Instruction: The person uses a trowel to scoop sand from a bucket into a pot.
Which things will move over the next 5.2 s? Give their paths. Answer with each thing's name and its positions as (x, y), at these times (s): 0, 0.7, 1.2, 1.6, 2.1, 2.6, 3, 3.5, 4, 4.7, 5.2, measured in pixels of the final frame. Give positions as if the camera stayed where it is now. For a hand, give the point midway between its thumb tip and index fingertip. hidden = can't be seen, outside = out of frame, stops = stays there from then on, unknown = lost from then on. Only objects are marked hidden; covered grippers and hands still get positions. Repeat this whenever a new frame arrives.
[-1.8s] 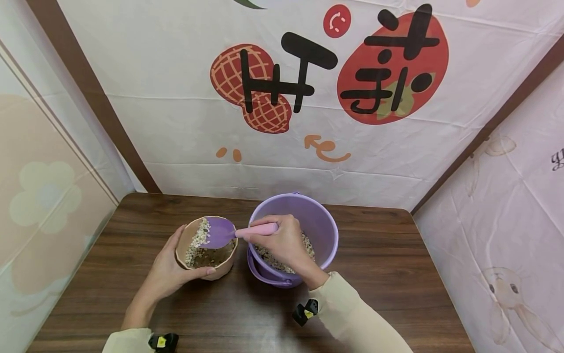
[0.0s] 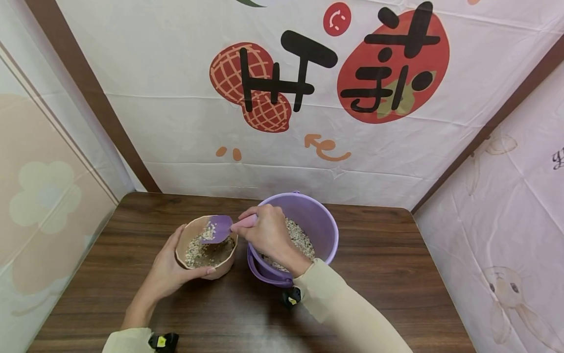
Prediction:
purple trowel with pink handle: (229, 227) (233, 228) (236, 230) (242, 230) (256, 230) (278, 228) (297, 231) (312, 236) (316, 238) stops
right hand: (223, 224) (227, 225) (230, 227) (237, 229) (257, 231) (279, 230) (297, 233) (313, 236) (317, 239) stops

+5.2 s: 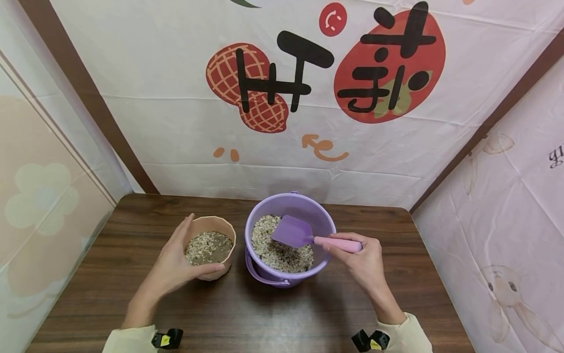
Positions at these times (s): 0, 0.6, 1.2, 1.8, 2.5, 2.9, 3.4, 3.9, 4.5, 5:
purple trowel with pink handle: (315, 239) (314, 239) (314, 239) (316, 239) (318, 249) (313, 250) (308, 249) (300, 243) stops
left hand: (196, 237) (234, 238) (248, 237) stops
right hand: (315, 241) (315, 241) (315, 242) (316, 241) (315, 249) (309, 250) (304, 248) (299, 242) stops

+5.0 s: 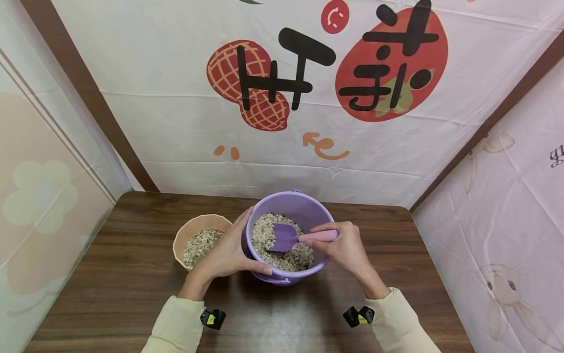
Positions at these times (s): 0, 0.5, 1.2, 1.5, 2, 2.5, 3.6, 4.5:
purple trowel with pink handle: (299, 238) (299, 239) (298, 238) (296, 237) (299, 234) (305, 230) (311, 233) (309, 233)
right hand: (298, 238) (296, 240) (297, 238) (296, 239) (300, 235) (309, 234) (314, 236) (313, 237)

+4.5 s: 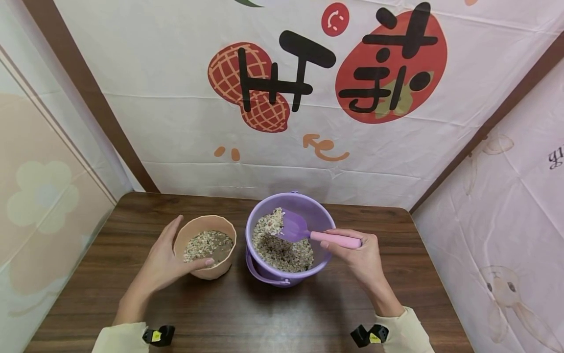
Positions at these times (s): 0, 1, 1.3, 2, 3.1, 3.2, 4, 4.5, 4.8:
purple trowel with pink handle: (309, 234) (304, 232) (294, 227) (256, 230) (230, 239) (229, 239) (231, 243) stops
right hand: (313, 238) (307, 236) (297, 231) (258, 232) (229, 238) (228, 238) (227, 242) stops

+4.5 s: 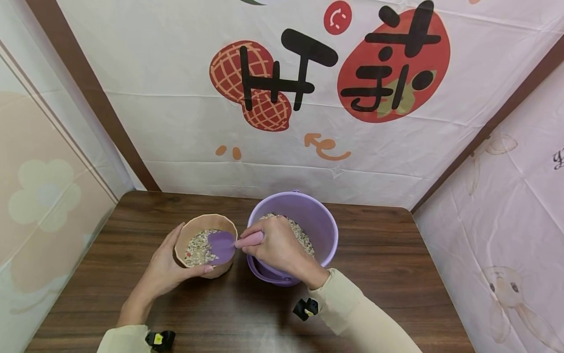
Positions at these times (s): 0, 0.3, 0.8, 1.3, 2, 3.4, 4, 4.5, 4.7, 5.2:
purple trowel with pink handle: (234, 244) (234, 243) (240, 238) (254, 233) (287, 228) (315, 237) stops
right hand: (229, 244) (231, 242) (237, 238) (253, 236) (289, 232) (313, 240) stops

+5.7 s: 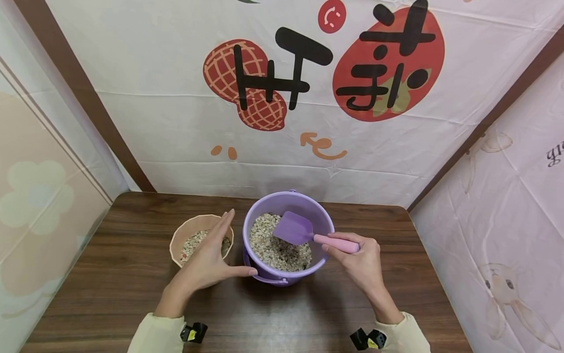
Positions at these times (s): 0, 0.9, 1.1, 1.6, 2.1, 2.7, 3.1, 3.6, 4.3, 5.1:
purple trowel with pink handle: (314, 237) (313, 239) (313, 240) (307, 236) (301, 231) (300, 230) (295, 233) (291, 241) (293, 241) (301, 237)
left hand: (233, 239) (248, 238) (248, 238) unknown
right hand: (314, 240) (312, 242) (310, 240) (302, 238) (297, 232) (296, 231) (291, 235) (284, 243) (292, 244) (303, 240)

